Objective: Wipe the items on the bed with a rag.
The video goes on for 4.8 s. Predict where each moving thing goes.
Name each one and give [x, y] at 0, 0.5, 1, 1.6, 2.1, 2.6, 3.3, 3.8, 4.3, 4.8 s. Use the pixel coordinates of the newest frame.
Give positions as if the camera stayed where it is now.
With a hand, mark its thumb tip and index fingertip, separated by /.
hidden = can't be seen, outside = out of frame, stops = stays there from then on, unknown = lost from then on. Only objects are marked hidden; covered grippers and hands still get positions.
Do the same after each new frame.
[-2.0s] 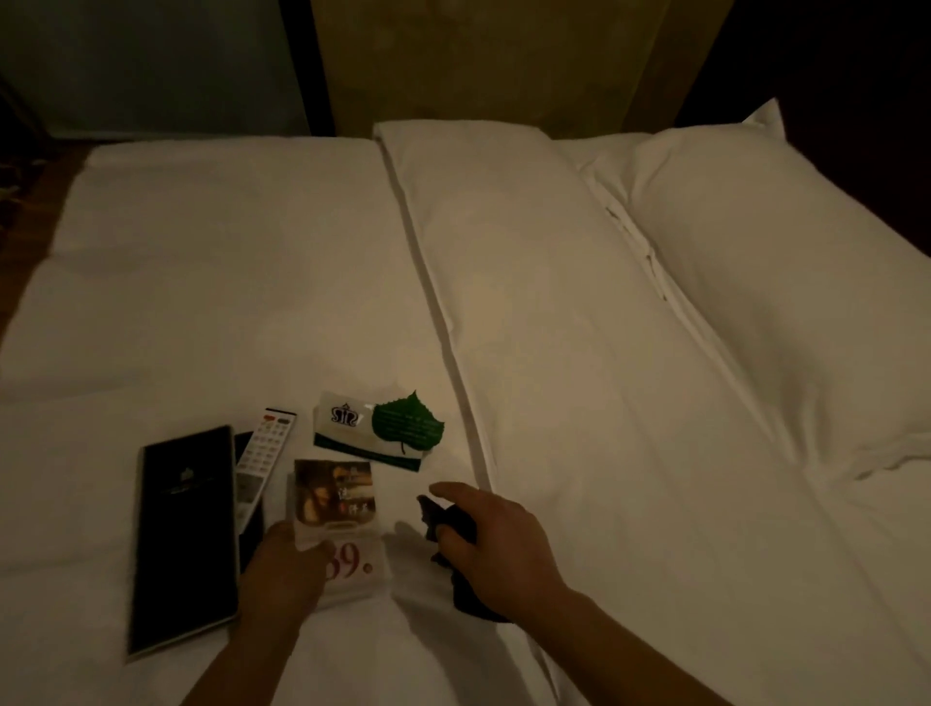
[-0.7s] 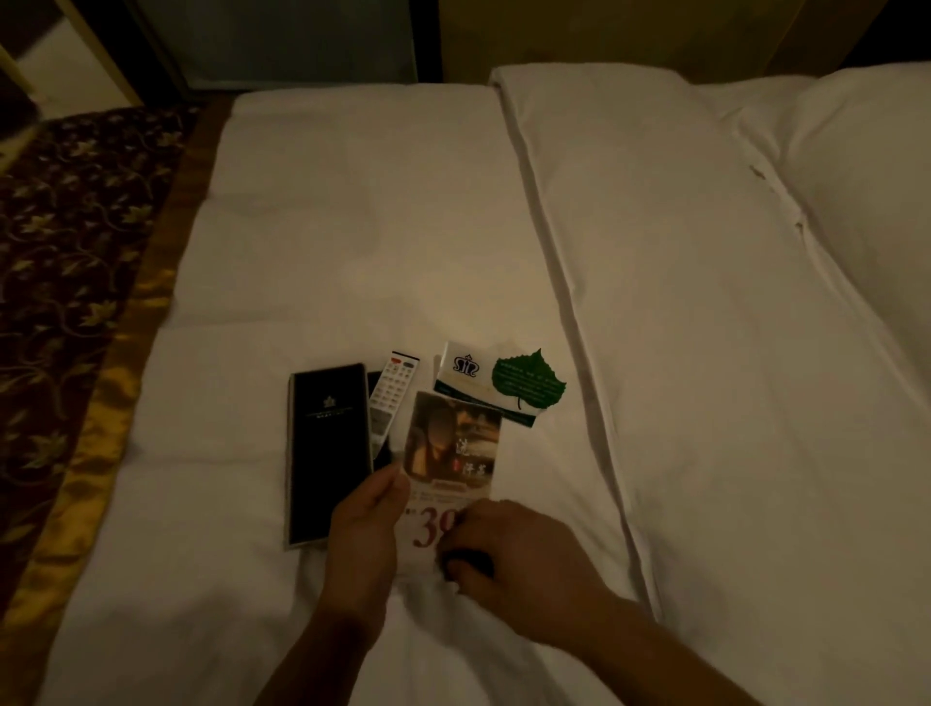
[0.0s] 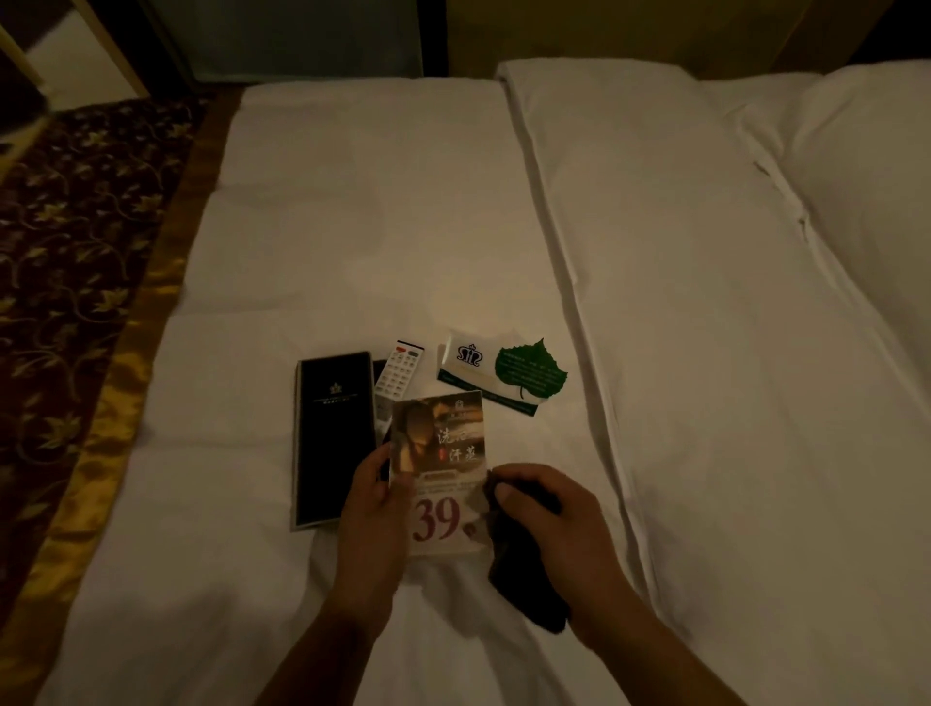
acrylic advertising sign stand: [439, 475] [447, 492] [427, 474] [452, 461] [458, 528] [441, 504] [456, 547] [411, 572] stops
black leather folder: [335, 437] [335, 437] [335, 437] [335, 437] [335, 437] [335, 437] [335, 437] [339, 435] [330, 468] [370, 537]
white remote control: [399, 376] [399, 376] [399, 376] [399, 376] [399, 376] [399, 376] [399, 376] [396, 384] [384, 388] [448, 417]
dark rag: [522, 560] [503, 504] [468, 552] [414, 547] [490, 474] [508, 538] [546, 580] [501, 570] [434, 508] [383, 513]
left hand: [407, 463]/[411, 440] [454, 513]/[475, 527] [425, 477]/[458, 464] [415, 464]/[465, 478] [412, 466]/[466, 484] [383, 460]/[423, 462] [419, 521]/[435, 528] [345, 458]/[315, 465] [334, 500]/[325, 463] [387, 565]/[366, 509]
right hand: [499, 492]/[490, 483] [483, 460]/[478, 446] [444, 545]/[429, 528] [402, 545]/[391, 494] [478, 444]/[474, 425] [486, 533]/[474, 515] [524, 514]/[519, 508] [473, 505]/[471, 492] [408, 485]/[404, 468] [339, 418]/[348, 407]

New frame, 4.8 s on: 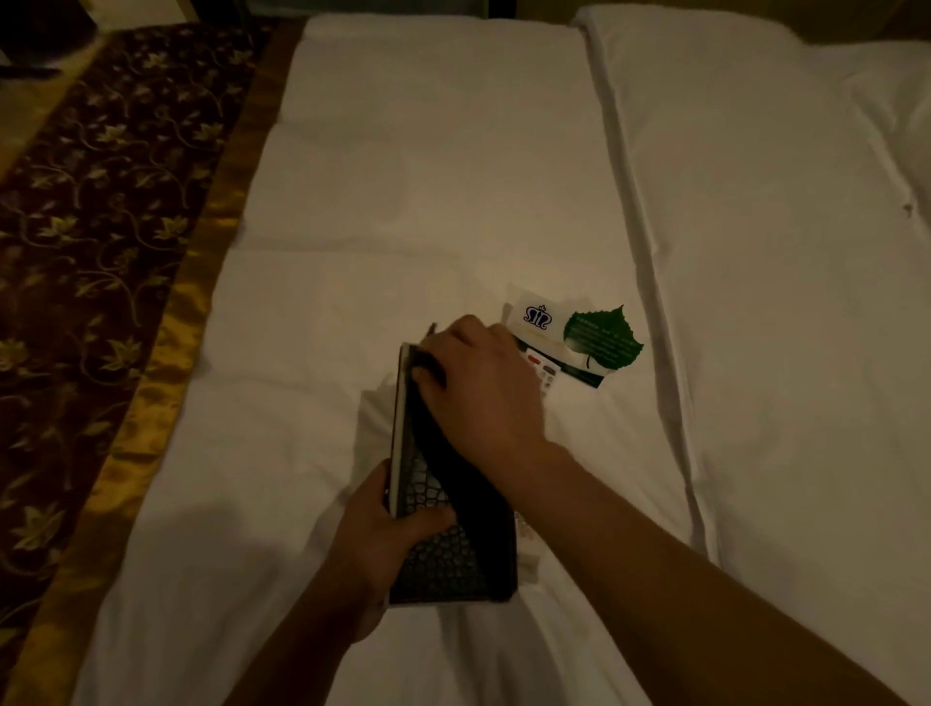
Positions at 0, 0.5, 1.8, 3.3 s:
black leather folder: [444, 488] [443, 495] [468, 464] [515, 434]
white remote control: [540, 373] [528, 379] [491, 320] [443, 332]
dark rag: [458, 466] [446, 447] [579, 541] [516, 543]
left hand: [460, 518]/[436, 460] [416, 466]/[438, 461] [405, 449]/[458, 448] [487, 445]/[535, 433]
right hand: [420, 362]/[426, 353] [432, 431]/[435, 419] [549, 465]/[531, 449] [493, 523]/[491, 490]

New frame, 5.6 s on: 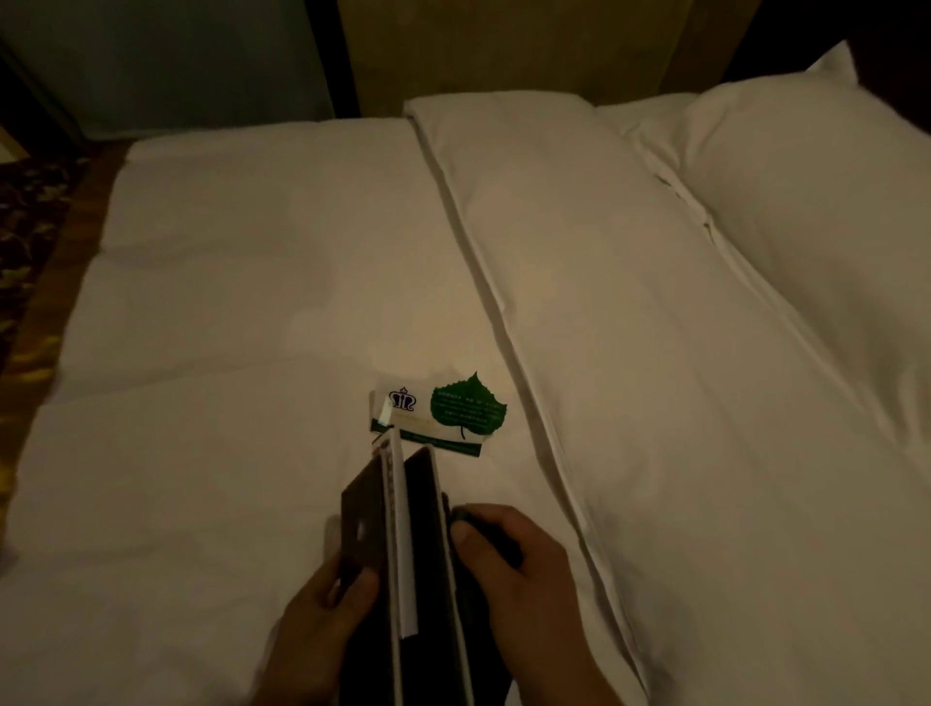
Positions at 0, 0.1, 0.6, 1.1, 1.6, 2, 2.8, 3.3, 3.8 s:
black leather folder: [393, 582] [398, 582] [397, 585] [344, 587] [276, 588] stops
white remote control: [399, 517] [414, 510] [424, 450] [329, 452] [295, 457] stops
white card with green leaf: [438, 415] [438, 415] [438, 415] [438, 415] [438, 415] [438, 415] [472, 478] [483, 489] [481, 482]
dark rag: [483, 597] [495, 596] [510, 600] [456, 594] [494, 570] [498, 530] [535, 499] [544, 505] [534, 535]
left hand: [377, 587]/[380, 550] [388, 588]/[371, 534] [421, 613]/[382, 527] [342, 582]/[328, 549] [275, 548]/[238, 507] [391, 400]/[361, 377] [425, 440]/[451, 460] [423, 447]/[462, 437] [415, 455]/[450, 446]
right hand: [450, 528]/[445, 519] [467, 504]/[459, 498] [481, 527]/[476, 513] [422, 595]/[419, 565] [463, 555]/[461, 542] [475, 513]/[471, 500] [517, 453]/[520, 439] [537, 446]/[538, 439] [508, 505]/[507, 488]

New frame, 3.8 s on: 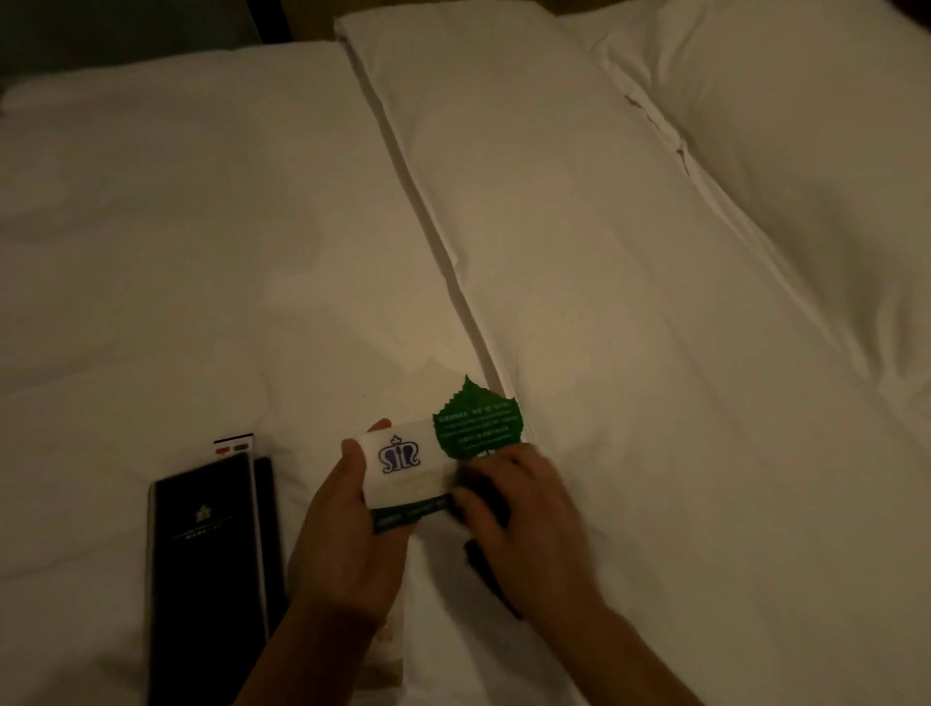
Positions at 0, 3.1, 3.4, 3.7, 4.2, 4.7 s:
white card with green leaf: [435, 459] [389, 580] [488, 549] [530, 517] [524, 531] [727, 703]
dark rag: [487, 517] outside [580, 665] [598, 669] outside outside
left hand: [353, 440]/[395, 425] [339, 500]/[415, 523] [445, 516]/[508, 531] [507, 526]/[539, 515] [482, 672]/[544, 660] outside/[721, 668]
right hand: [458, 487]/[458, 467] outside/[433, 655] [552, 553]/[557, 534] [585, 549]/[602, 522] [493, 621]/[496, 588] outside

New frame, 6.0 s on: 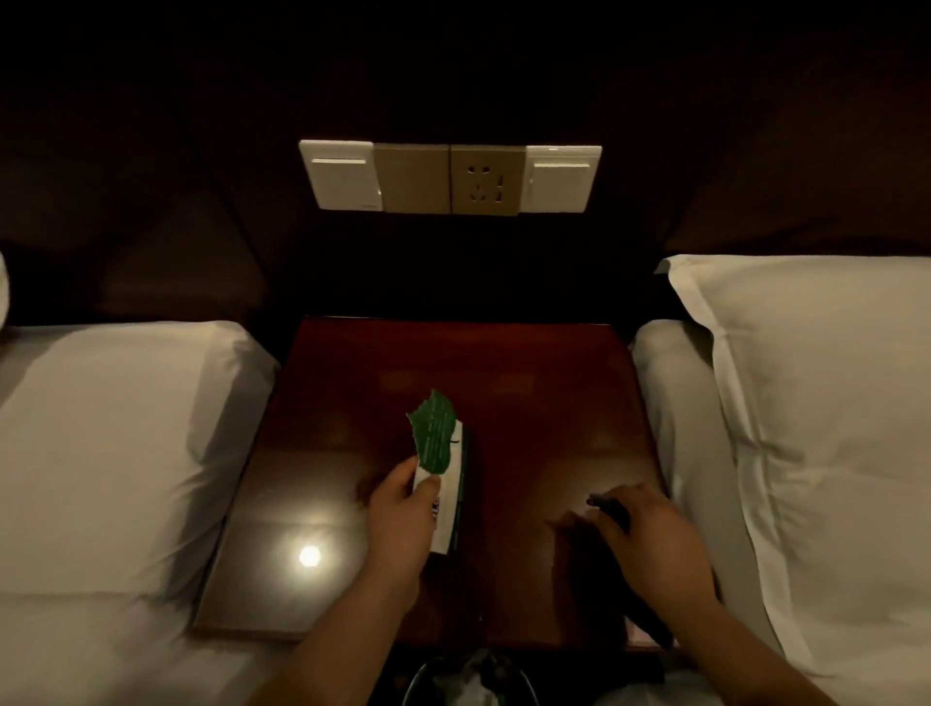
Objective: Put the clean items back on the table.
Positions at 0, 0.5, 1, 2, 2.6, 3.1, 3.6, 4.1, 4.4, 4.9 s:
left hand: [431, 480]/[446, 459] [445, 473]/[443, 446] [375, 542]/[365, 503] outside unknown
right hand: [592, 509]/[597, 498] [607, 545]/[627, 522] [564, 537]/[591, 506] outside outside unknown

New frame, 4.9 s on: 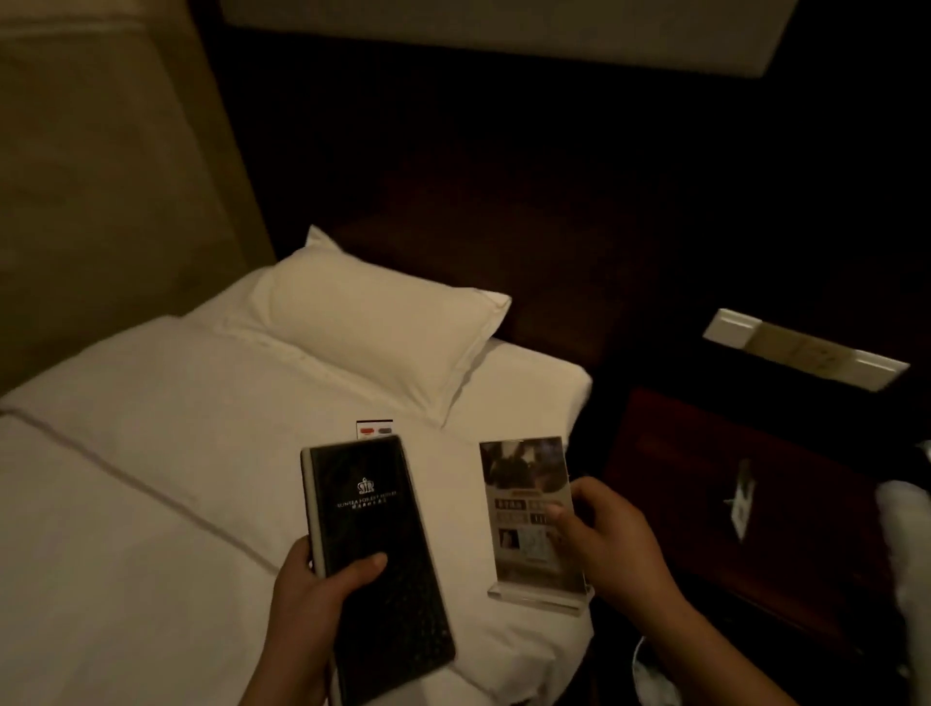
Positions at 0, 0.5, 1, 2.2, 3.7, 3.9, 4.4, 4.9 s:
acrylic advertising sign stand: [532, 521] [781, 453] [814, 430] [746, 420] [712, 409] [707, 407] [677, 402] [675, 402]
black leather folder: [378, 565] [604, 476] [668, 446] [655, 402] [656, 470] stops
white remote control: [375, 429] [607, 364] [672, 366] [665, 369] [676, 451] stops
left hand: [387, 573]/[359, 531] [619, 472]/[588, 444] [683, 441]/[656, 422] [657, 416]/[653, 397] [691, 407]/[683, 386] [690, 404]/[701, 403] [660, 411]/[660, 399] [651, 445]/[652, 426]
right hand: [548, 504]/[551, 510] [789, 443]/[794, 450] [821, 426]/[827, 432] [763, 428]/[761, 417] [728, 414]/[727, 409] [723, 413]/[721, 408] [768, 449]/[780, 448] [733, 477]/[774, 476]

